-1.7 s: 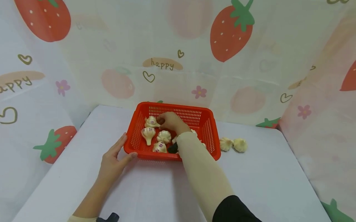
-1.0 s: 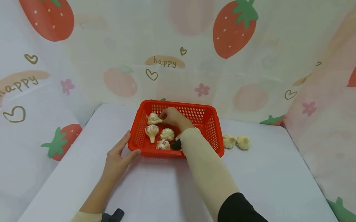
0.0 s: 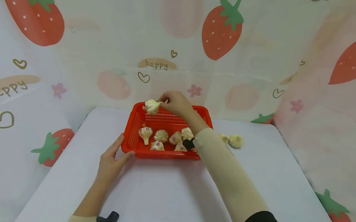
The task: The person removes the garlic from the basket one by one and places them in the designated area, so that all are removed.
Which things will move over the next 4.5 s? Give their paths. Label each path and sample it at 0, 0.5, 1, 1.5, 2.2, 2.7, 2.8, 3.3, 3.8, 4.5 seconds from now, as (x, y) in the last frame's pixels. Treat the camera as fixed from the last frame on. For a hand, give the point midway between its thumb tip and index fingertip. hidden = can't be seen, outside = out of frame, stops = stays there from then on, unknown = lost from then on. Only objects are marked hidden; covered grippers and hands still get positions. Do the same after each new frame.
white garlic bulb: (152, 107) (166, 108) (181, 113) (198, 117) (227, 126) (240, 128) (242, 128) (255, 129) (256, 131) (254, 140)
right hand: (159, 105) (173, 106) (188, 111) (205, 116) (233, 127) (245, 130) (247, 129) (258, 129) (258, 131) (255, 137)

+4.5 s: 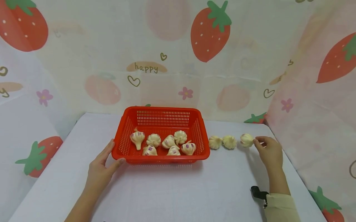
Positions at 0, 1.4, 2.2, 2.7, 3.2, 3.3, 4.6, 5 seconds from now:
right hand: (248, 137) (244, 138) (248, 136) (249, 133) (241, 130) (237, 130) (181, 124) (160, 127)

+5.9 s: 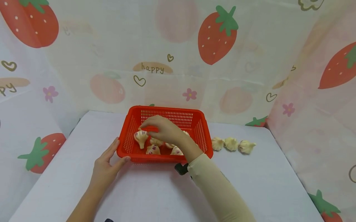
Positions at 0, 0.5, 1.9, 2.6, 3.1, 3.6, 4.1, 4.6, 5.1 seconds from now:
white garlic bulb: (141, 138) (140, 138) (140, 135) (144, 134) (143, 135) (141, 131) (153, 129) (168, 134) (186, 136)
right hand: (144, 130) (140, 133) (141, 133) (144, 132) (143, 132) (144, 128) (156, 126) (171, 130) (190, 132)

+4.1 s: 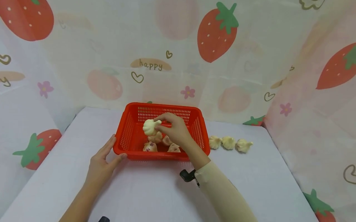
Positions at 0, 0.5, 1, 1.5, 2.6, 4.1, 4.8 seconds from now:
white garlic bulb: (151, 127) (166, 132) (184, 134) (203, 136) (243, 133) (261, 145) (259, 148)
right hand: (154, 124) (169, 128) (188, 131) (205, 133) (241, 131) (259, 141) (256, 144)

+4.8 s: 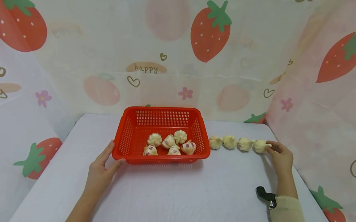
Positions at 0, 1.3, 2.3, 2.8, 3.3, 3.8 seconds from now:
right hand: (258, 141) (260, 137) (261, 127) (250, 125) (216, 130) (191, 133)

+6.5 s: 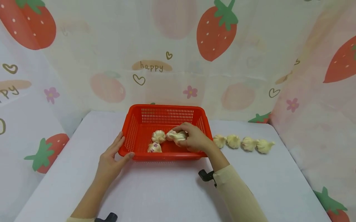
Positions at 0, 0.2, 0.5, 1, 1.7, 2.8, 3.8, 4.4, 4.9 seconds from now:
white garlic bulb: (180, 139) (182, 137) (181, 137) (183, 136) (204, 144) (240, 139) (275, 132) (284, 138) (282, 146)
right hand: (173, 135) (174, 134) (175, 132) (181, 130) (203, 140) (239, 133) (275, 129) (284, 134) (279, 140)

